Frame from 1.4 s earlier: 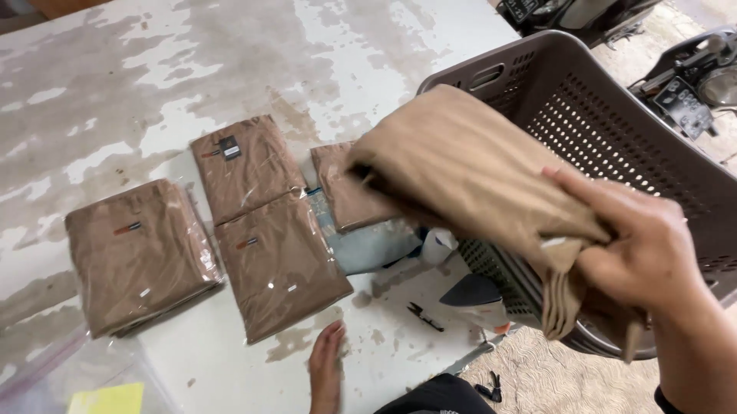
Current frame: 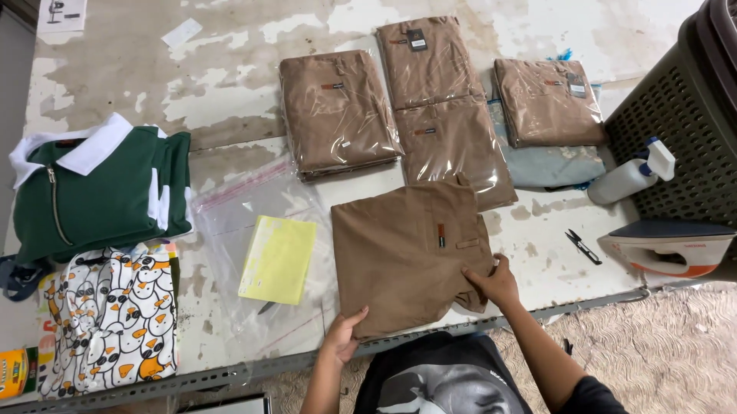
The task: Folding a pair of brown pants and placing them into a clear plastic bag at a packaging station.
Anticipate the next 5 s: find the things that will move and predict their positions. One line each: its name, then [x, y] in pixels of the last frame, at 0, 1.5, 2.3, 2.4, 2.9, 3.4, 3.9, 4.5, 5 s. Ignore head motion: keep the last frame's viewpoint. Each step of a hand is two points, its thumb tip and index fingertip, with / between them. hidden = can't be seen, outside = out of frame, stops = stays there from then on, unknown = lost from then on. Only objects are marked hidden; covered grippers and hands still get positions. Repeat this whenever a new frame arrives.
brown pants: [405, 255] [396, 268] [393, 286] [390, 286] [362, 273] [374, 256] [383, 254] [382, 250] [378, 263]
left hand: [368, 307]/[369, 298] [267, 290]/[269, 287] [292, 300]/[251, 298] [271, 301]/[245, 306] [264, 332]/[249, 330] [249, 346]/[235, 343] [322, 220]/[298, 205] [325, 214]/[326, 216] [361, 225]/[352, 238]
right hand: [464, 270]/[487, 260] [535, 258]/[529, 233] [496, 255]/[480, 240] [464, 183]/[459, 178] [372, 170]/[382, 165] [446, 161]/[464, 165] [450, 197]/[457, 185] [467, 178]/[470, 164] [361, 225]/[362, 219]

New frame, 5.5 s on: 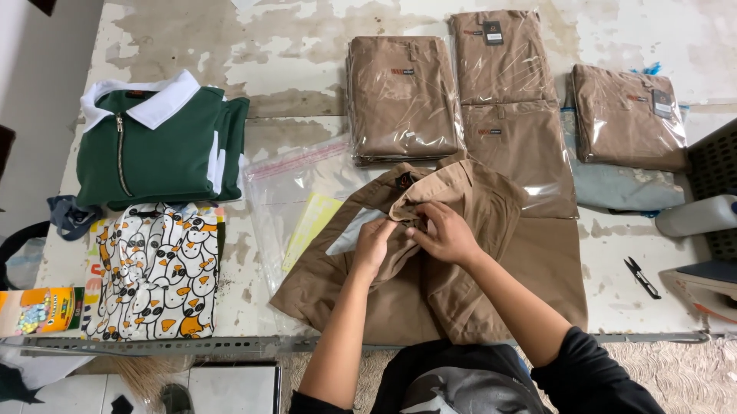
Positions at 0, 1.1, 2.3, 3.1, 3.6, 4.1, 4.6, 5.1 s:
brown pants: [432, 265] [431, 263] [431, 272] [430, 269] [435, 252] [437, 263] [437, 264] [495, 261]
left hand: [396, 224]/[399, 232] [379, 214]/[379, 213] [297, 312]/[284, 302] [282, 268]/[277, 258] [223, 287]/[211, 302] [351, 282]/[352, 268] [388, 243]/[396, 226] [379, 210]/[384, 206]
right hand: [410, 228]/[411, 211] [428, 243]/[430, 214] [401, 352]/[378, 339] [565, 285]/[599, 292] [629, 254]/[631, 256] [458, 296]/[486, 263] [511, 286]/[505, 250] unknown

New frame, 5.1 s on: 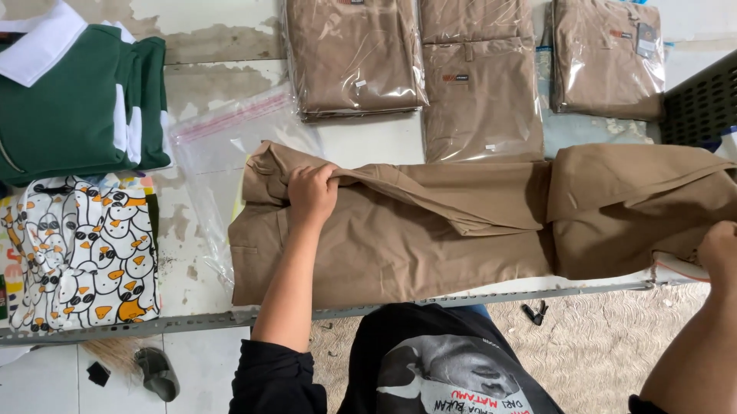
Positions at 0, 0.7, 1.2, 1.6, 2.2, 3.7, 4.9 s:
brown pants: [455, 228] [418, 231] [396, 224] [397, 225] [395, 227] [415, 253] [339, 238]
left hand: [330, 176]/[336, 171] [343, 200]/[339, 176] [390, 280]/[395, 274] [394, 257]/[396, 261] [393, 265]/[393, 260] [244, 205]/[219, 192] [84, 224]/[22, 215]

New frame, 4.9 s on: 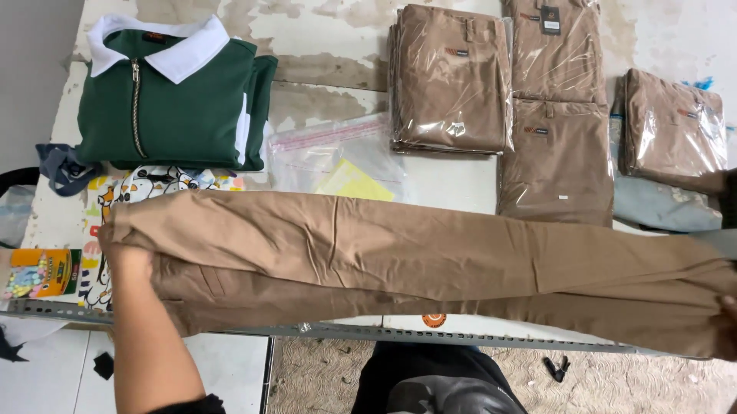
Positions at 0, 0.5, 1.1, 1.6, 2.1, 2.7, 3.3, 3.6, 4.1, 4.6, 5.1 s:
brown pants: [415, 262] [424, 269] [427, 268] [430, 269] [418, 272] [422, 277] [417, 267] [416, 270] [429, 283] stops
left hand: [187, 214]/[135, 197] [268, 226]/[235, 235] [242, 255]/[222, 252] [202, 216]/[179, 229] [142, 235]/[129, 250] [160, 272]/[160, 275] [151, 247]/[144, 248] [165, 312]/[150, 308] [249, 294]/[218, 279] [272, 270]/[249, 251] [273, 272]/[277, 275]
right hand: [693, 287]/[682, 306] [548, 302]/[556, 263] [573, 276]/[557, 251] [561, 265]/[558, 249] [579, 258]/[570, 245] [542, 282]/[537, 249] [546, 230]/[538, 235] [551, 252]/[544, 257] [532, 314]/[513, 290] [526, 319]/[517, 290] [511, 311]/[516, 286]

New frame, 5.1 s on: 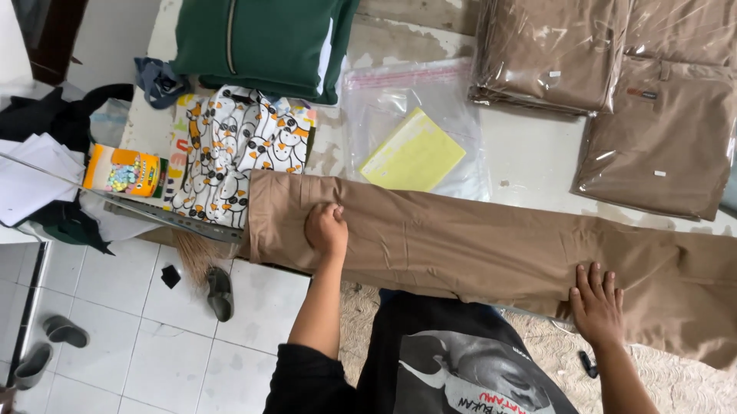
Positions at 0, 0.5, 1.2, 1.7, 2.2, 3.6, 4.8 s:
brown pants: [478, 251] [470, 247] [465, 248] [456, 248] [453, 247] [449, 242] [466, 250]
left hand: [334, 210]/[337, 213] [252, 242]/[236, 252] [262, 246]/[260, 245] [271, 242]/[265, 233] [271, 241]/[267, 235] [246, 241]/[265, 238] [225, 237]/[259, 225]
right hand: [573, 288]/[582, 264] [437, 270]/[434, 257] [353, 216]/[354, 218] [304, 227]/[306, 223] [302, 220]/[304, 220] [307, 217]/[309, 221] [441, 277]/[444, 292]

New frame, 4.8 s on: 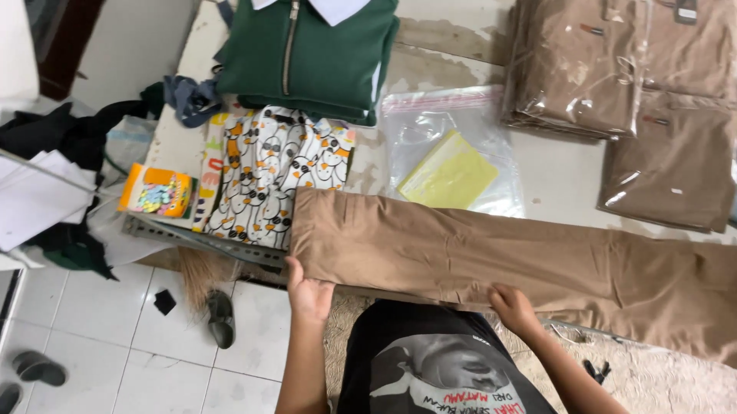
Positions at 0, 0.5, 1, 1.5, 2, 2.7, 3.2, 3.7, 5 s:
brown pants: [507, 262] [506, 261] [496, 257] [507, 254] [509, 260] [502, 258] [502, 258] [502, 258] [461, 252]
left hand: [284, 254]/[309, 241] [303, 255]/[312, 232] [341, 204]/[333, 198] [332, 178]/[318, 176] [315, 231]/[311, 228] [421, 227]/[418, 203] [355, 214]/[335, 191] [352, 249]/[344, 219] [554, 317]/[561, 279]
right hand: [488, 290]/[491, 304] [644, 383]/[653, 388] [657, 257]/[642, 264] [678, 270]/[689, 258] [656, 281]/[656, 288] [513, 235]/[534, 209] [580, 239]/[598, 223] [512, 280]/[518, 251] outside

